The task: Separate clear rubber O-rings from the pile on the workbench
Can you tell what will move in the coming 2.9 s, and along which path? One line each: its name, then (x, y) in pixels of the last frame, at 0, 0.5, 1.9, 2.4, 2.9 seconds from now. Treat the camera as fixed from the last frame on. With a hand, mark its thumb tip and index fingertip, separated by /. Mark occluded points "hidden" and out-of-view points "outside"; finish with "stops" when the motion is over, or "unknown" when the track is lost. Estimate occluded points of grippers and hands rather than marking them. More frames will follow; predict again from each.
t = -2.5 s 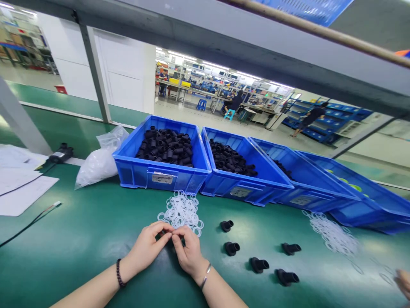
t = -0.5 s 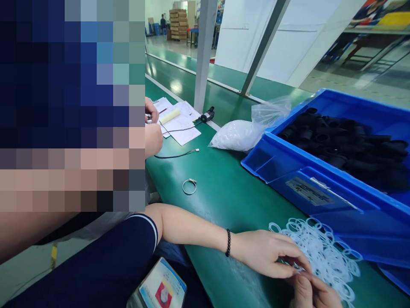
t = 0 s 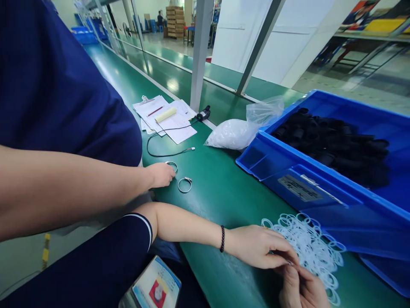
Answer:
left hand: (285, 260)/(297, 265) (282, 257)/(299, 267) (285, 261)/(299, 263) (289, 266)/(300, 271) (296, 276)/(293, 262)

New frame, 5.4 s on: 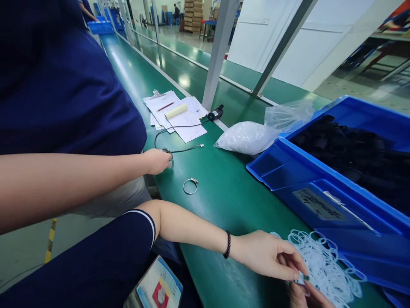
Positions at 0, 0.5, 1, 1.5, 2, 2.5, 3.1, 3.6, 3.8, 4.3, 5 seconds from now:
clear rubber O-ring: (300, 279) (301, 285) (302, 291) (299, 287) (295, 286) (305, 294) (307, 296) (301, 287) (298, 290) (299, 293) (301, 290)
left hand: (300, 282)/(304, 275) (300, 291)/(311, 289) (297, 288)/(308, 294) (292, 281)/(298, 285) (290, 283)/(288, 272) (301, 286)/(301, 294) (308, 292)/(302, 290) (297, 280)/(299, 274) (290, 278)/(296, 278) (292, 285)/(301, 292) (295, 281)/(302, 279)

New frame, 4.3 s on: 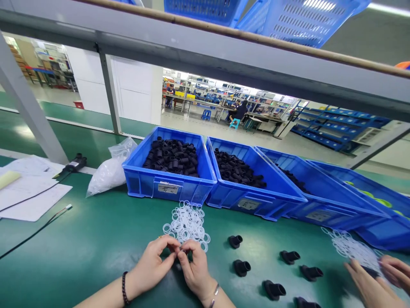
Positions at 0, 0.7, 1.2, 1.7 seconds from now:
left hand: (174, 251)/(179, 249) (174, 246)/(177, 240) (175, 244)/(177, 244) (177, 244)/(180, 246)

